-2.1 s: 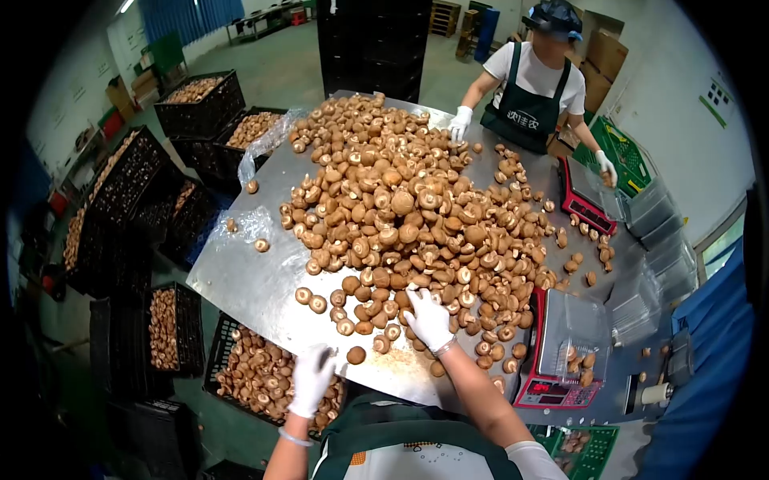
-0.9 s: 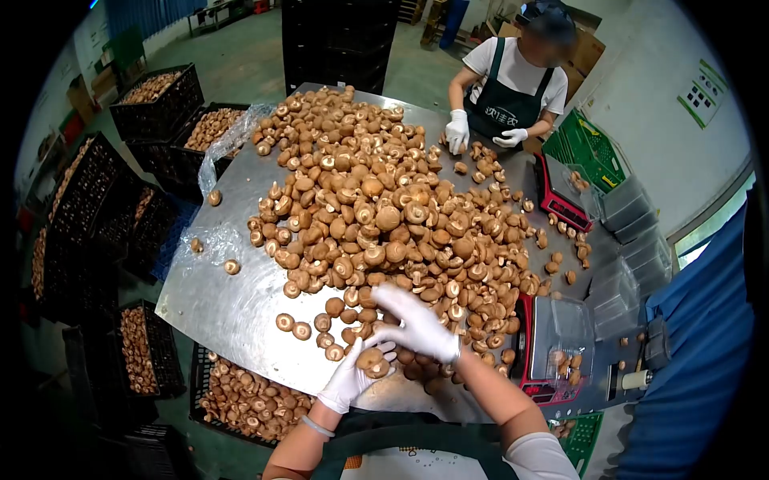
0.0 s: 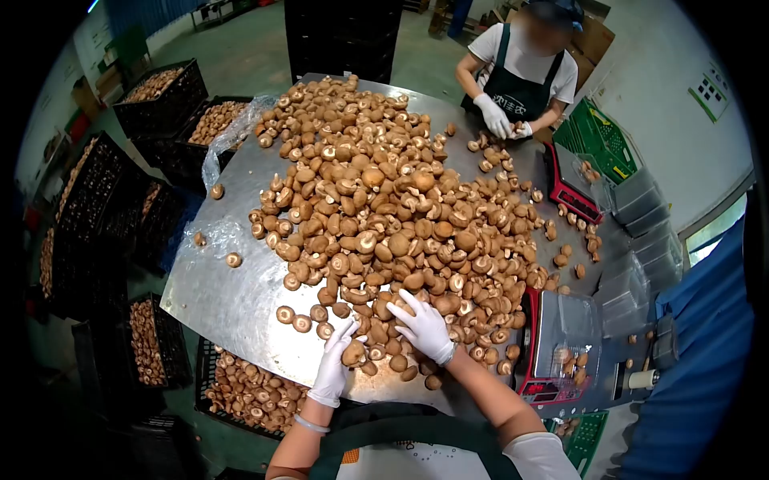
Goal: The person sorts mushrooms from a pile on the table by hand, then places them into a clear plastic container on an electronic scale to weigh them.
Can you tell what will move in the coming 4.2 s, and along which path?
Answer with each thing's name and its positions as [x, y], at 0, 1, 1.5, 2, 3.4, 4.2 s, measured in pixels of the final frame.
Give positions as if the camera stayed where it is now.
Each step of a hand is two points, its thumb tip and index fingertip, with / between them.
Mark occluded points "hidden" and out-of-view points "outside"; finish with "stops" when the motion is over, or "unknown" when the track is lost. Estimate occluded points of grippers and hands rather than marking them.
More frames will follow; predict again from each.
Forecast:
brown mushroom: [354, 354] [377, 341] hidden hidden hidden hidden
brown mushroom with pale stem: hidden [377, 395] [377, 395] [377, 395] [569, 367] hidden
handful of brown mushrooms: hidden [400, 245] [403, 247] [418, 265] [591, 363] [581, 346]
left hand: [347, 338]/[351, 320] [384, 351]/[369, 318] [279, 386]/[262, 365] [373, 407]/[386, 387] [564, 360]/[566, 347] [452, 387]/[451, 372]
right hand: [398, 326]/[390, 302] [398, 343]/[389, 325] [409, 272]/[408, 245] [420, 257]/[409, 244] [591, 366]/[590, 350] [543, 358]/[547, 342]

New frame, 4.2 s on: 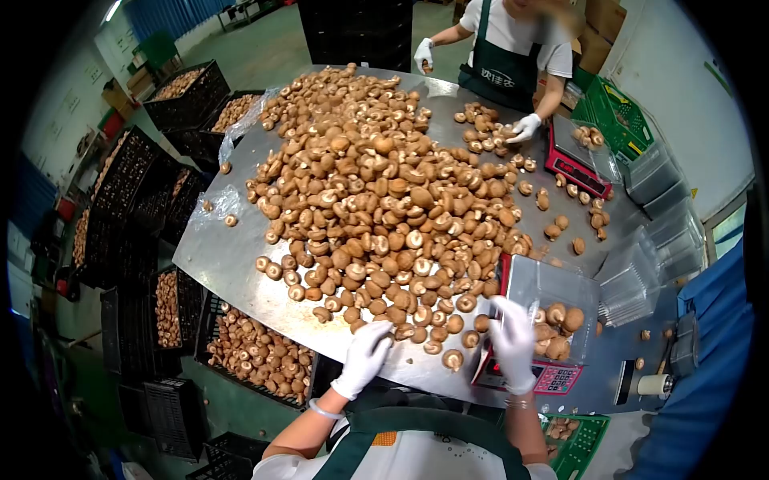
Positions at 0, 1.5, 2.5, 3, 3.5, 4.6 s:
brown mushroom with pale stem: hidden [359, 265] [500, 333] [484, 377] [462, 357] [572, 331]
brown mushroom: hidden [386, 274] [568, 349] hidden hidden hidden
left hand: [390, 342]/[391, 326] [353, 264]/[360, 258] [491, 325]/[509, 318] [477, 365]/[484, 360] [455, 336]/[472, 350] [564, 337]/[574, 316]
right hand: [491, 323]/[495, 304] [394, 271]/[389, 268] [551, 348]/[569, 329] [499, 378]/[502, 374] [568, 350]/[565, 336] [602, 332]/[597, 319]

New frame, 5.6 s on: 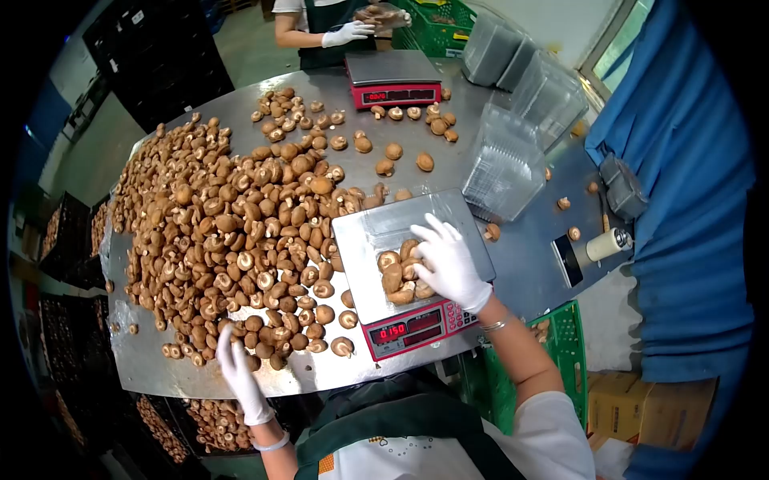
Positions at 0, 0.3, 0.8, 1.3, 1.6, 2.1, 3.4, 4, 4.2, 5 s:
brown mushroom: [423, 288] [371, 319] hidden hidden hidden hidden hidden hidden hidden hidden
round brown mushroom: hidden hidden hidden hidden [263, 255] [258, 212] [410, 266] [410, 266] hidden hidden
left hand: [235, 344]/[228, 330] [330, 332]/[341, 307] [200, 385]/[183, 378] [290, 276]/[271, 255] [263, 274]/[252, 250] [266, 222]/[251, 197] [311, 334]/[309, 322] [340, 324]/[333, 310] [374, 326]/[370, 307] [231, 396]/[224, 387]
right hand: [419, 265]/[423, 258] [387, 315]/[386, 297] [454, 265]/[451, 245] [319, 343]/[308, 320] [307, 347]/[300, 326] [329, 369]/[328, 351] [426, 277]/[425, 274] [436, 298]/[430, 284] [392, 288]/[396, 259] [317, 347]/[308, 333]

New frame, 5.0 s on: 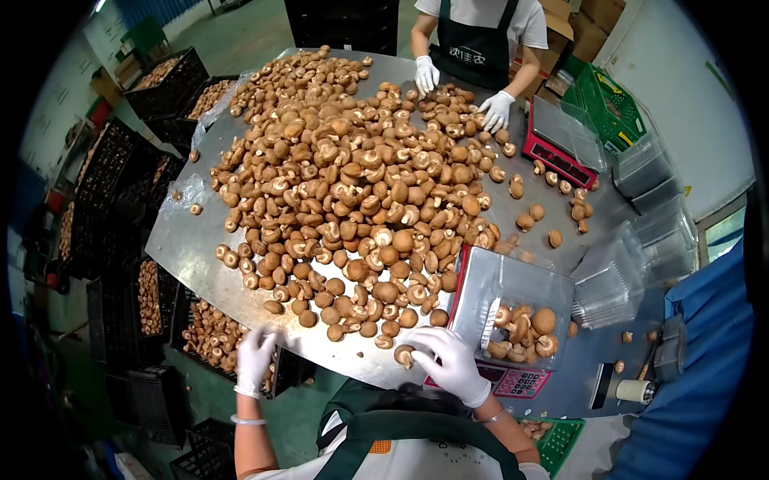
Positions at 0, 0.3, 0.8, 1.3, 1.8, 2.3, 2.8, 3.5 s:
clear plastic clamshell container: [525, 314] [525, 314] [525, 314] [525, 314] [525, 314] [525, 314] [530, 318] [514, 330]
large brown mushroom: hidden hidden [395, 251] [517, 323] [520, 342] [520, 342] [520, 342] [522, 347]
left hand: [272, 338]/[269, 326] [301, 304]/[295, 288] [305, 313]/[303, 307] [342, 288]/[340, 275] [399, 203]/[407, 176] [501, 330]/[508, 307] [453, 333]/[457, 316] [485, 362]/[486, 355]
right hand: [412, 355]/[411, 338] [394, 246]/[396, 230] [405, 238]/[393, 234] [503, 318]/[518, 298] [553, 357]/[572, 337] [566, 350]/[567, 337] [585, 300]/[580, 284] [546, 374]/[539, 376]

